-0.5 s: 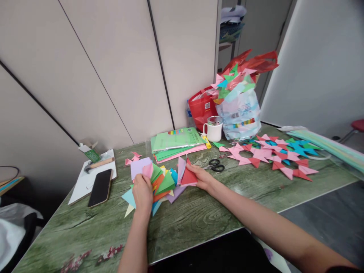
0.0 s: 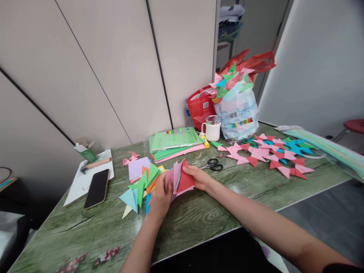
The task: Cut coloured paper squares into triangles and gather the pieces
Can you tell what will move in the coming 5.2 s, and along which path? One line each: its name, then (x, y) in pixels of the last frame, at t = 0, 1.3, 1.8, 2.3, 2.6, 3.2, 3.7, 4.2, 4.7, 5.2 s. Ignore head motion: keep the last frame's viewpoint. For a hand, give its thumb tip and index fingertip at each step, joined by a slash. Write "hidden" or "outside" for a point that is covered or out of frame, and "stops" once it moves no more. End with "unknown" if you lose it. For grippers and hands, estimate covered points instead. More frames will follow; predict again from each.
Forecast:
orange paper triangle: (153, 185) (153, 185) (153, 185) (160, 189) (160, 187) (162, 176) (169, 178) hidden hidden hidden
green paper triangle: (153, 173) (153, 173) (153, 173) (153, 173) (153, 173) (153, 173) (153, 173) (150, 171) (153, 171) (170, 176)
left hand: (170, 182)/(168, 173) (160, 179)/(162, 178) (169, 182)/(172, 175) (166, 208)/(164, 188) (162, 199)/(162, 188) (157, 178)/(157, 173) (170, 183)/(172, 174) (158, 178)/(158, 172) (148, 178)/(151, 177) (163, 181)/(165, 178)

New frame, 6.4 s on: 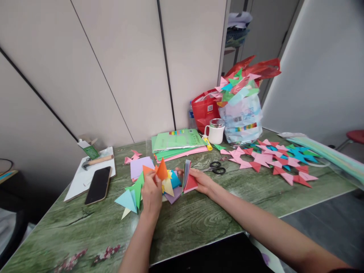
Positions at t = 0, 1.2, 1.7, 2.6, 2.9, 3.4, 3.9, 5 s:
bunch of orange paper triangles: (156, 171) (154, 174) (161, 167) (158, 175) (156, 175) (156, 176) (179, 180) hidden
left hand: (155, 177)/(156, 174) (151, 178)/(152, 174) (159, 178)/(161, 166) (160, 178)/(158, 168) (154, 180)/(149, 173) (150, 180)/(149, 174) (176, 187)/(174, 170) (149, 183)/(148, 167)

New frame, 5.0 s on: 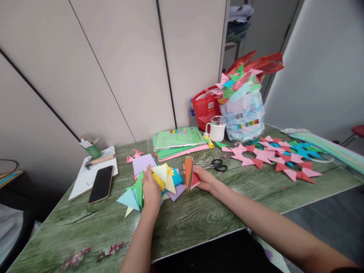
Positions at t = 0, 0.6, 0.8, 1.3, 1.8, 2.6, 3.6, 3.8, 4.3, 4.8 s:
cream paper triangle: (161, 171) (172, 167) (176, 170) (186, 190) (176, 168) (179, 171) hidden hidden hidden hidden
cream paper triangle: hidden (159, 170) (159, 170) (159, 170) (160, 171) (160, 164) (171, 170) (176, 172) (184, 167) hidden
yellow paper triangle: (159, 181) (159, 181) (159, 181) (159, 181) (159, 181) (166, 175) (158, 173) (158, 173) (162, 170) (161, 169)
left hand: (151, 181)/(150, 165) (165, 179)/(170, 174) (171, 180)/(172, 171) (182, 186)/(178, 170) (169, 176)/(170, 174) (158, 175)/(155, 164) (168, 176)/(168, 170) (176, 181)/(177, 169) (165, 175)/(159, 164) (160, 177)/(159, 172)

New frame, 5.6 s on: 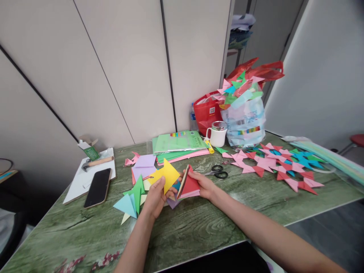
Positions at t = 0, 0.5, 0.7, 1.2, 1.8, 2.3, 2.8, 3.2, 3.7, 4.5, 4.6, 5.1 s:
stack of paper triangles with red top: (189, 184) (190, 186) (190, 184) (189, 183) (194, 184) (188, 183) (189, 176) (189, 180) (188, 178) (184, 188) (181, 190) (182, 193)
yellow paper triangle: (168, 174) (167, 176) (167, 176) (168, 178) (173, 180) (178, 178) hidden hidden hidden hidden hidden hidden
bunch of green paper triangles: (137, 190) (137, 190) (137, 190) (137, 190) (137, 190) (137, 190) (137, 190) (166, 187) (158, 183) (167, 184) (166, 185) (168, 216)
light blue paper triangles: (126, 205) (126, 205) (126, 205) (126, 205) (126, 205) (126, 205) (128, 199) (135, 202) (145, 206) (142, 205) stops
left hand: (168, 177)/(173, 179) (162, 177)/(165, 173) (163, 177)/(164, 170) (165, 178)/(164, 170) (179, 190)/(172, 174) (177, 184)/(185, 186) (145, 198)/(129, 187) (172, 199)/(162, 182) (162, 193)/(157, 174) (170, 194)/(168, 170) (168, 194)/(168, 171) (174, 204)/(174, 174)
right hand: (186, 172)/(184, 172) (186, 173)/(184, 173) (186, 173)/(184, 173) (186, 173)/(184, 172) (187, 173)/(186, 173) (186, 171)/(184, 171) (188, 167)/(187, 166) (186, 171)/(184, 170) (188, 171)/(182, 171) (179, 179)/(175, 179) (177, 180)/(174, 182) (175, 181)/(173, 183)

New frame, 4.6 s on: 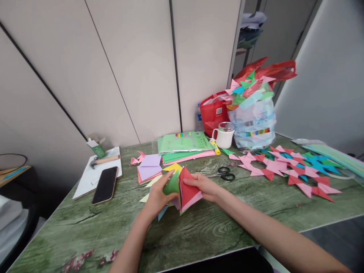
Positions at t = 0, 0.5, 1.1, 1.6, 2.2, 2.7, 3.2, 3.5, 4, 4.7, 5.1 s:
stack of paper triangles with red top: (188, 190) (189, 193) (177, 180) (169, 186) (176, 185) (198, 167) (195, 178) (184, 190) (187, 187) (193, 181) (192, 181)
bunch of green paper triangles: (172, 184) (175, 215) (175, 215) (175, 215) (175, 215) (175, 204) (178, 196) (172, 184) (163, 190) (162, 185) (168, 185)
left hand: (175, 194)/(175, 170) (180, 203)/(181, 174) (182, 186)/(176, 172) (175, 183)/(176, 186) (174, 182)/(173, 182) (182, 235)/(182, 196) (172, 203)/(180, 192) (169, 189)/(169, 172) (169, 184)/(169, 174) (164, 189)/(166, 177) (172, 195)/(170, 177)
right hand: (184, 180)/(181, 182) (182, 181)/(180, 183) (176, 176)/(176, 175) (171, 179)/(167, 164) (173, 181)/(171, 184) (194, 165)/(193, 165) (191, 173)/(188, 171) (182, 184)/(179, 184) (185, 181)/(182, 179) (189, 177)/(187, 173) (189, 175)/(187, 174)

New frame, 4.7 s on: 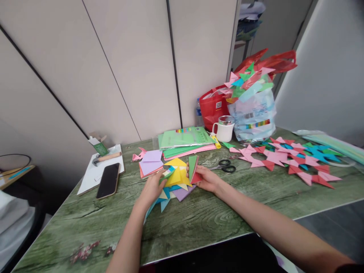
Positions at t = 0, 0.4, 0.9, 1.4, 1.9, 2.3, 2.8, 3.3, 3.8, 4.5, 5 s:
bunch of green paper triangles: (163, 177) (169, 178) (170, 177) (173, 179) (173, 178) (173, 179) (172, 180) (180, 174) (184, 171) (192, 166) (193, 166)
left hand: (166, 181)/(167, 170) (173, 187)/(171, 169) (169, 183)/(170, 170) (173, 186)/(174, 171) (175, 185)/(175, 171) (175, 183)/(176, 170) (166, 175)/(167, 161) (172, 177)/(170, 160) (181, 179)/(179, 165) (189, 199)/(183, 168) (181, 192)/(180, 166)

